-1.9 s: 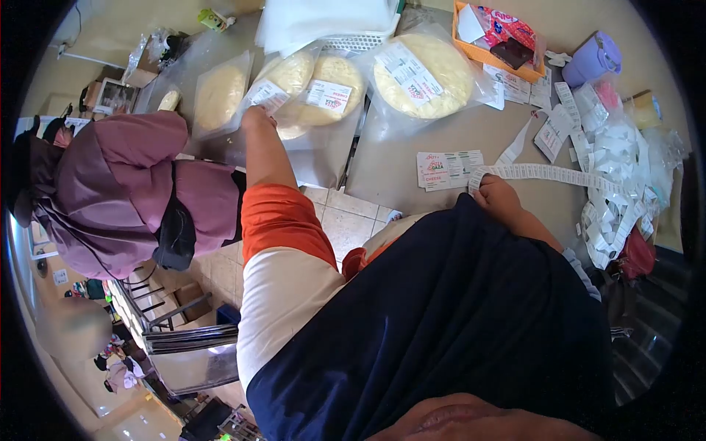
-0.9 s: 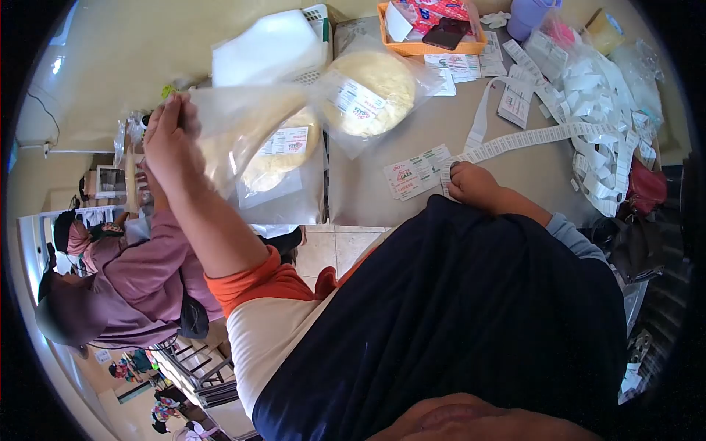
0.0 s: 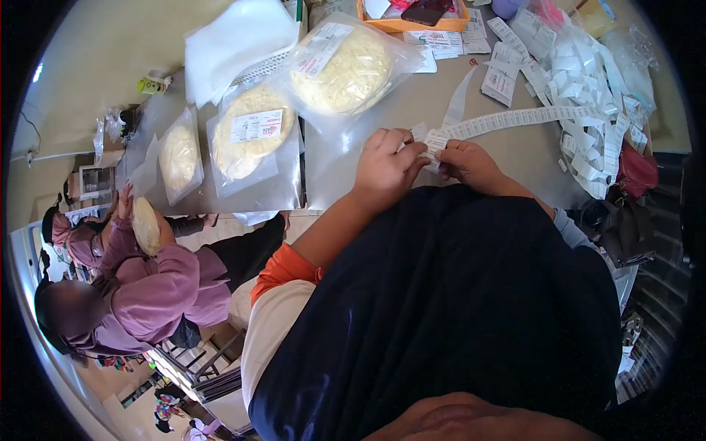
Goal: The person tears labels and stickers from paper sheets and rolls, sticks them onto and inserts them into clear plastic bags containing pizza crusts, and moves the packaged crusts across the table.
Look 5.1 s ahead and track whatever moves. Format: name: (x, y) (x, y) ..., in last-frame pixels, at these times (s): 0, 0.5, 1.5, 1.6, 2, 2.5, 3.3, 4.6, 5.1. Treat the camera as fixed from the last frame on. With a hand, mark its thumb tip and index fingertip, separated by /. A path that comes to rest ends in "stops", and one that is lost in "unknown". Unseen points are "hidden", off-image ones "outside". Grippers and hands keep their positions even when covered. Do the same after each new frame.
long white sticker strip: (502, 119) (501, 128) (503, 116) (502, 115) (495, 118) (483, 123) (481, 123) (490, 119) (500, 118)
printed pizza label: (395, 151) (395, 151) (402, 145) (401, 146) (400, 151) (240, 180) (232, 190) (209, 133) (210, 132)
left hand: (422, 162)/(422, 148) (433, 172)/(432, 164) (404, 167)/(391, 161) (402, 168)/(387, 159) (388, 164)/(379, 147) (243, 194)/(246, 193) (225, 201)/(223, 200) (222, 137)/(216, 136) (423, 169)/(425, 150)
right hand: (440, 149)/(438, 160) (444, 151)/(447, 167) (437, 174)/(445, 175) (437, 174)/(445, 175) (438, 172)/(441, 170) (436, 169)/(433, 164) (438, 172)/(438, 169) (446, 154)/(447, 164) (448, 143)/(446, 158)

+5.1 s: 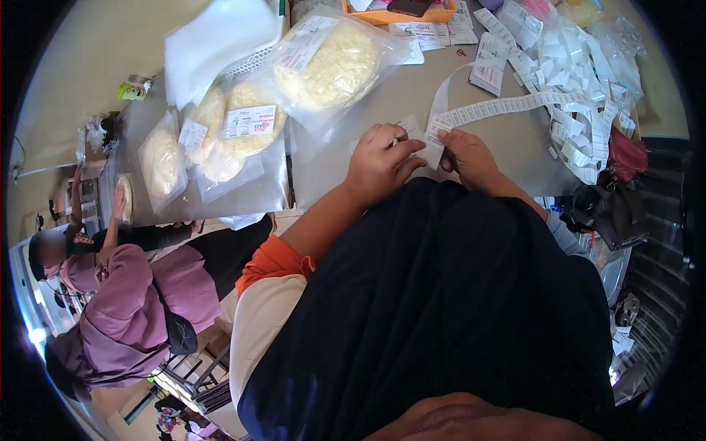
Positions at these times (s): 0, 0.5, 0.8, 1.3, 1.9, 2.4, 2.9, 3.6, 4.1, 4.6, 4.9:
long white sticker strip: (494, 107) (490, 105) (474, 113) (461, 116) (476, 114) (479, 119) (476, 124) (458, 124) (461, 122) (463, 123) (474, 115)
printed pizza label: (388, 144) (388, 144) (388, 144) (388, 144) (397, 137) (393, 142) (391, 142) (217, 221) (215, 178) (221, 169) (221, 169)
left hand: (419, 162)/(420, 141) (419, 163)/(421, 154) (315, 151)/(318, 149) (309, 165)/(313, 165) (393, 154)/(383, 153) (380, 162)/(361, 141) (370, 145)/(364, 140) (220, 239)/(223, 238) (223, 192)/(225, 190) (247, 196)/(241, 203) (341, 173)/(302, 161)
right hand: (442, 134)/(440, 150) (435, 149)/(438, 158) (446, 132)/(443, 144) (423, 149)/(432, 157) (422, 160)/(432, 160) (424, 165)/(431, 164) (423, 168)/(428, 164) (418, 161)/(426, 159) (425, 160)/(430, 160) (421, 165)/(430, 164) (417, 161)/(422, 157)

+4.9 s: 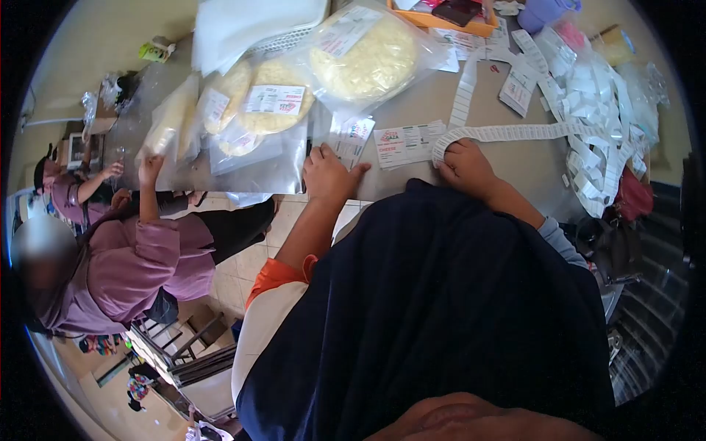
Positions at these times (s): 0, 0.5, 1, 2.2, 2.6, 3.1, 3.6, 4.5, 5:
long white sticker strip: (510, 132) (553, 127) (533, 126) stops
thick bundle of pizza labels: (349, 139) (346, 139) (342, 142) (464, 152) (434, 147) (434, 159) (457, 132) (458, 131) (471, 133)
small stack of pizza labels: (518, 87) (518, 87) (515, 86) (538, 67) stops
left hand: (361, 165)/(324, 147) (362, 171)/(316, 154) (360, 172)/(317, 155) (465, 156)/(458, 142) (446, 171)/(439, 165) (397, 125)/(399, 133) (397, 132)/(396, 132) (405, 141)/(404, 139) (406, 176)/(402, 171)
right hand: (440, 167)/(445, 163) (494, 133)/(502, 148) (507, 91)/(522, 92) (463, 179)/(440, 135) (445, 192)/(428, 131) (459, 185)/(433, 170) (464, 149)/(441, 125) (459, 136)/(444, 126) (480, 134)/(455, 122)

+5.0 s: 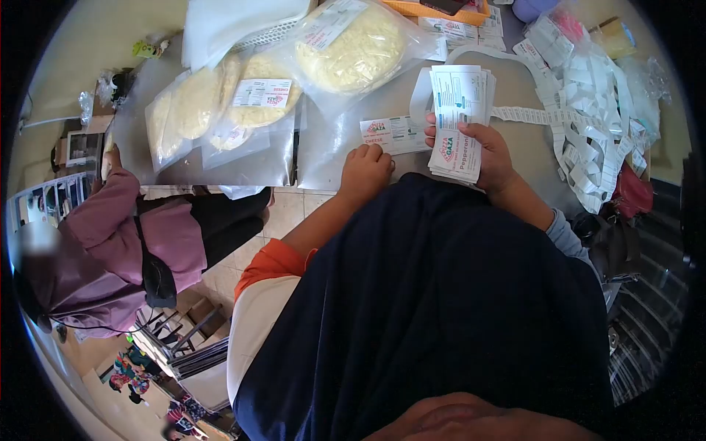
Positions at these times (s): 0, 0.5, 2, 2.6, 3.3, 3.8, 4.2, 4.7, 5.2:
bagged pizza crust with label: (350, 46) (350, 46) (350, 46) (350, 46) (350, 46) (347, 46) (332, 34) (378, 33) (599, 363)
bagged pizza crust with label: hidden hidden hidden hidden hidden hidden hidden (379, 104) (560, 352)
thick bundle of pizza labels: (459, 123) (441, 143) (416, 134) (419, 141) (475, 99) stops
left hand: (392, 168)/(388, 162) (384, 138)/(381, 137) (399, 144)/(382, 88) (391, 132)/(400, 119) (333, 137)/(320, 142) (337, 150)/(328, 154) (337, 153)/(329, 155) (340, 159)/(330, 159) (398, 184)/(400, 144)
right hand: (464, 124)/(438, 112) (448, 157)/(424, 140) (427, 143)/(405, 137) (437, 145)/(418, 142) (422, 119)/(420, 119) (338, 81)/(338, 87) (341, 63)/(348, 71) outside/(468, 1) (602, 366)/(601, 362)

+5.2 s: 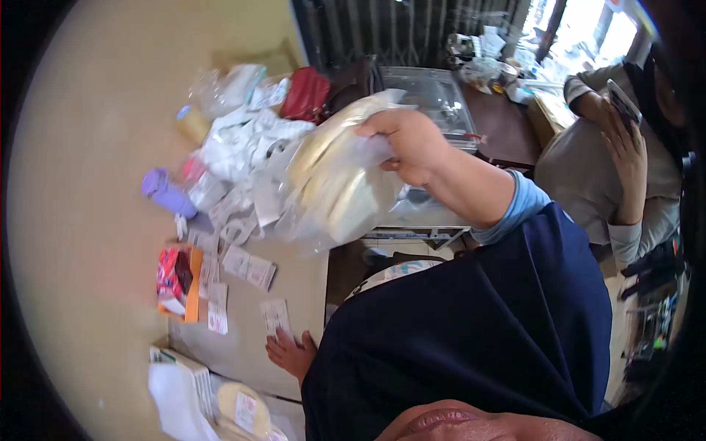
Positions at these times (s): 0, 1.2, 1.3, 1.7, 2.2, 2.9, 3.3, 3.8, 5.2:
bagged pizza crust with label: (331, 154) (512, 111) (511, 108) (503, 112) stops
bagged pizza crust with label: (355, 198) (495, 120) (494, 118) hidden hidden hidden hidden hidden hidden
bagged pizza crust with label: (244, 410) (244, 410) (244, 410) (244, 410) (244, 410) (239, 416) (242, 417) (245, 427) (245, 427)
left hand: (307, 333)/(276, 331) (279, 328)/(270, 325) (283, 329)/(274, 327) (295, 334)/(277, 329) (290, 338)/(266, 337) (281, 430)/(262, 433) (267, 402)/(256, 399) (293, 434)/(278, 436) outside
right hand: (359, 124)/(358, 128) (509, 125)/(510, 128) (510, 121)/(509, 125) (476, 82)/(484, 81) (307, 196)/(301, 190) (295, 326)/(291, 323) (295, 336)/(293, 331) (289, 357)/(283, 350) (270, 359)/(274, 353)

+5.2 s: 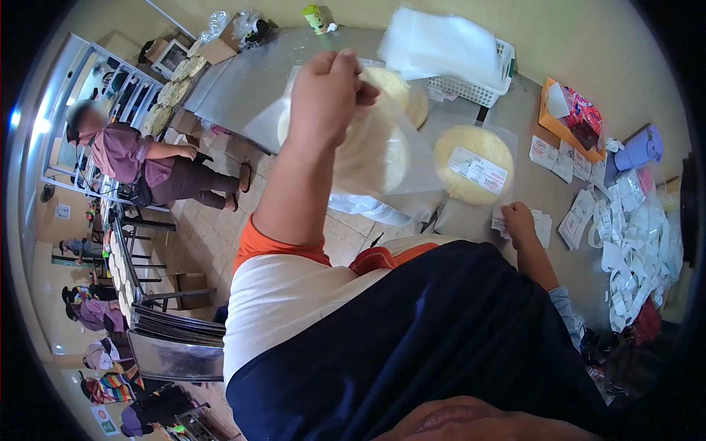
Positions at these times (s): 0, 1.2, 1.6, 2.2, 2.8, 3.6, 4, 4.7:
bagged pizza crust with label: (474, 164) hidden hidden hidden (496, 172) hidden hidden hidden
bagged pizza crust with label: (359, 141) (480, 160) (480, 160) (479, 157) (489, 154) (628, 283) (599, 388) hidden
left hand: (351, 49)/(360, 70) (429, 173)/(424, 178) (426, 173)/(424, 178) (432, 182)/(422, 184) (460, 127)/(460, 137) (634, 329)/(626, 336) (620, 325)/(608, 326) (551, 277)/(551, 275)
right hand: (504, 206)/(507, 212) (475, 234)/(478, 226) (464, 241)/(469, 214) (471, 197)/(498, 174) (544, 225)/(543, 220) (615, 348)/(629, 339) (587, 415)/(595, 412) unknown

